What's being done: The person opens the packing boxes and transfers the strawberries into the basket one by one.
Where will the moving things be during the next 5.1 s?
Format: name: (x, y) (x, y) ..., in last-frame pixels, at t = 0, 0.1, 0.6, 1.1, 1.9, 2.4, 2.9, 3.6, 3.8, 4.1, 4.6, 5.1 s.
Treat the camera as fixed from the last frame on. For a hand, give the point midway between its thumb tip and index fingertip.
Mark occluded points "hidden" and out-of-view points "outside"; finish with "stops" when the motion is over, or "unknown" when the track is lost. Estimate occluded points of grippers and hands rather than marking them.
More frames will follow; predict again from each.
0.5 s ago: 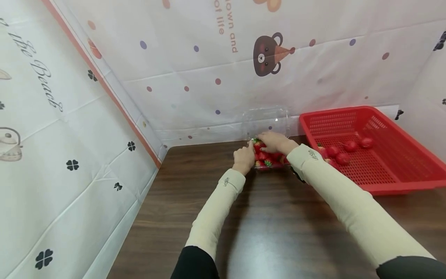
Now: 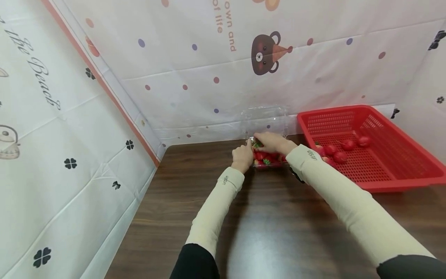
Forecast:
large strawberry with pale shoulder: (257, 144) (257, 144) (268, 138) (292, 115) (335, 118) (331, 139) (334, 142) (341, 150) stops
red strawberry: (266, 145) (266, 145) (266, 145) (266, 145) (266, 145) (266, 145) (266, 145) hidden hidden hidden (271, 147) (280, 120)
right hand: (258, 146) (258, 145) (269, 141) (295, 116) (338, 121) (336, 143) (320, 129) (265, 146) (267, 146) (268, 148) (271, 151) (280, 124)

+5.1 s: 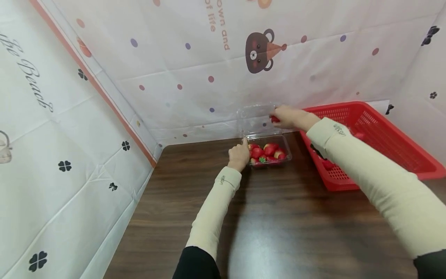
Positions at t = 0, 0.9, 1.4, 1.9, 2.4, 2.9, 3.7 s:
red strawberry: (275, 119) (334, 105) (327, 132) hidden hidden hidden hidden
right hand: (275, 122) (338, 109) (330, 138) (325, 143) (288, 125) (257, 151) (263, 157)

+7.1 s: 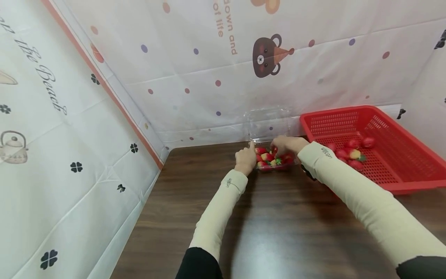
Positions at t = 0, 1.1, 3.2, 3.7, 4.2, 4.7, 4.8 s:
red strawberry: (276, 150) (295, 120) hidden hidden hidden hidden hidden
right hand: (276, 155) (295, 124) (333, 130) (284, 143) (279, 154) stops

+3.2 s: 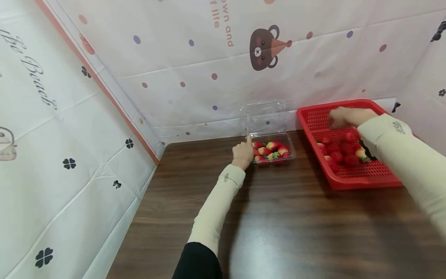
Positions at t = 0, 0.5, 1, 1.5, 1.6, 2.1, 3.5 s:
red and yellow strawberry: (272, 146) (272, 146) (272, 146) (271, 146) (272, 146) (272, 124) (324, 81)
right hand: (330, 125) (281, 138) (276, 149) (276, 148) (276, 148) (274, 128) (330, 85)

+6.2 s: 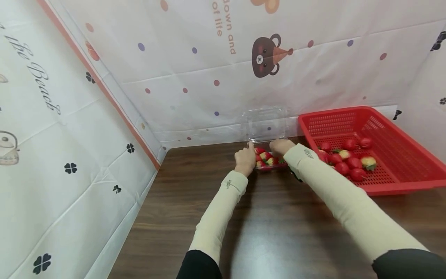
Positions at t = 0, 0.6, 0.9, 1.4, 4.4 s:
red strawberry with green leaves: hidden (274, 153) (274, 147) (295, 116) (364, 158)
right hand: (280, 155) (273, 151) (273, 143) (296, 115) unknown

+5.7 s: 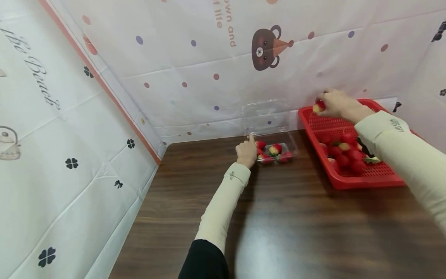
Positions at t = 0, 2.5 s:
red and yellow strawberry: (319, 106) (366, 140)
right hand: (323, 106) (278, 146)

